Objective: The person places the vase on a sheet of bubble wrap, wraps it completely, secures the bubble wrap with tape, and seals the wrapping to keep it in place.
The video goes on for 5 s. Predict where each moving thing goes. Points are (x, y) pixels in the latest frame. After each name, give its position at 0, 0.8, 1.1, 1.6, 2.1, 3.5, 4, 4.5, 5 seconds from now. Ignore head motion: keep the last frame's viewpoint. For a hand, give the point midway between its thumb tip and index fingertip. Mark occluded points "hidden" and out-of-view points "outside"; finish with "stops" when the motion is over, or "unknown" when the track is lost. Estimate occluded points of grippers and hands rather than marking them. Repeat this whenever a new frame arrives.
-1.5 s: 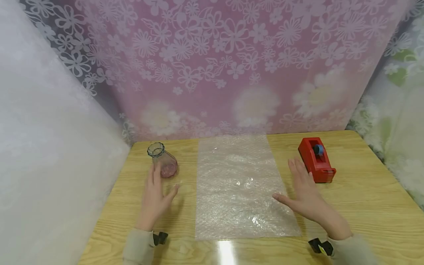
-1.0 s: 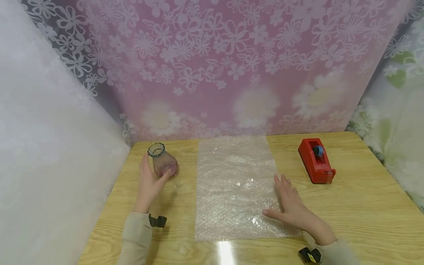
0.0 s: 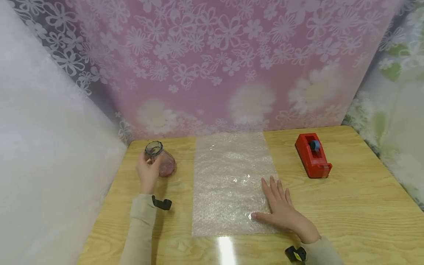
purple and blue glass vase: (162, 160) (172, 160) (180, 161) (200, 168) (217, 175) (243, 188) (240, 192) (240, 193) (239, 196)
left hand: (162, 151) (173, 148) (180, 148) (196, 155) (211, 164) (227, 185) (225, 192) stops
right hand: (261, 195) (258, 183) (260, 179) (254, 176) (248, 177) (256, 183) (254, 188) (254, 191) (254, 195)

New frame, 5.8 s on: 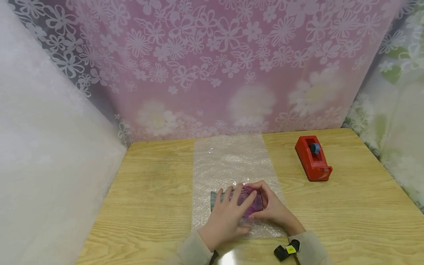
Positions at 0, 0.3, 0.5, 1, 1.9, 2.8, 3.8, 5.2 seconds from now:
left hand: (258, 210) (260, 218) (260, 220) (259, 213) (260, 205) (258, 208) (259, 209) (259, 202)
right hand: (254, 200) (255, 201) (255, 202) (254, 202) (253, 201) (249, 206) (249, 209) (250, 205)

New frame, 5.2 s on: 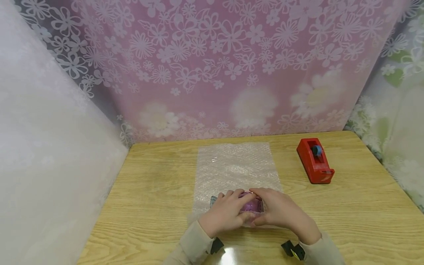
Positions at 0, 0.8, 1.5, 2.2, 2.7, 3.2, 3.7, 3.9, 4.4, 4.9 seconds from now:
left hand: (261, 204) (260, 202) (259, 196) (257, 192) (257, 190) (256, 189) (257, 189) (257, 189) (255, 188) (253, 185)
right hand: (252, 207) (257, 210) (256, 214) (252, 216) (252, 213) (253, 215) (253, 211) (254, 209) (255, 206) (257, 203)

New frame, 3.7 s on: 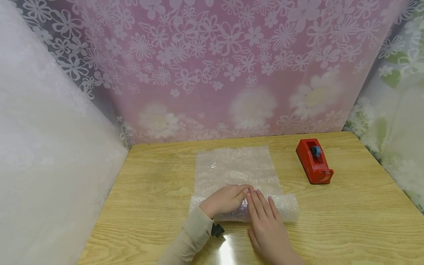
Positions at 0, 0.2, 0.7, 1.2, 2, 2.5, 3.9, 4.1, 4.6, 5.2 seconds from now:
left hand: (256, 189) (257, 189) (254, 188) (252, 185) (250, 202) (249, 202) (245, 201) (245, 203) (246, 205) (247, 206)
right hand: (252, 212) (254, 210) (255, 206) (257, 203) (251, 201) (250, 202) (251, 204) (251, 204) (247, 205) (246, 206)

